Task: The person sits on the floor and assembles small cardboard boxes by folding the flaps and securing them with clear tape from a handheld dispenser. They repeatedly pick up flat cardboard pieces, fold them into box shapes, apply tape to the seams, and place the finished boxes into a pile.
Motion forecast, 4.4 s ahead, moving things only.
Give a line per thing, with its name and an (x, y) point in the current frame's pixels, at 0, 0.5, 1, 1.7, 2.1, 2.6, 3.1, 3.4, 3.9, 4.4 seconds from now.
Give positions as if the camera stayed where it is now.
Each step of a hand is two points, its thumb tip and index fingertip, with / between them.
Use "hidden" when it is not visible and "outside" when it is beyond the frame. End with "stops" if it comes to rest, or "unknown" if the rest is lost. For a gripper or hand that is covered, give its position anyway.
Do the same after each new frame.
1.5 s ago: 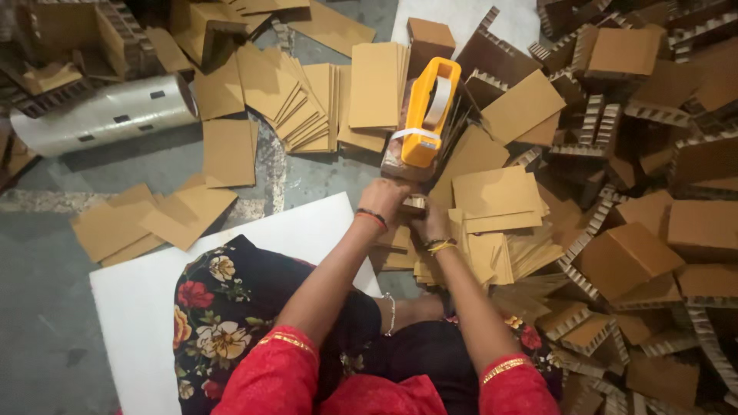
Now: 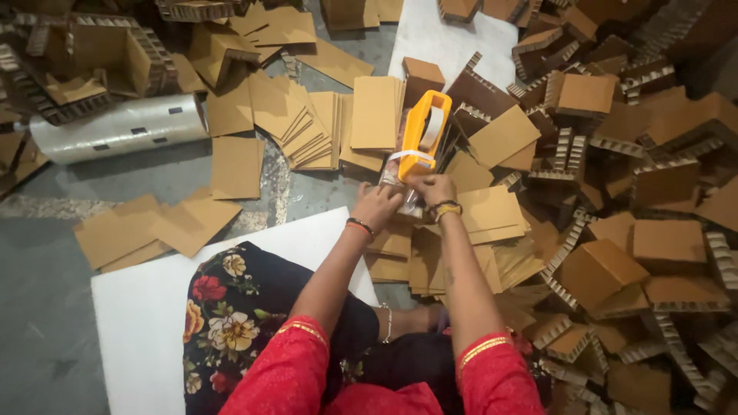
brown honeycomb cardboard corner piece: (405, 211) (424, 231) (403, 204) (403, 197) (407, 210) (404, 210) (416, 234) (424, 232) (399, 215) (400, 209)
left hand: (390, 207)/(398, 203) (411, 231)/(417, 226) (398, 220)/(387, 205) (386, 223)/(394, 200) (387, 207)/(397, 193) (388, 208)/(395, 199) (399, 230)/(410, 222) (402, 223)/(417, 213) (383, 216)/(394, 186) (384, 211)/(396, 202)
right hand: (412, 186)/(414, 189) (446, 223)/(437, 218) (418, 217)/(436, 202) (424, 135)/(420, 143) (400, 219)/(395, 226) (411, 185)/(412, 182) (419, 217)/(417, 213) (440, 204)/(440, 200) (404, 224)/(407, 209) (423, 136)/(421, 142)

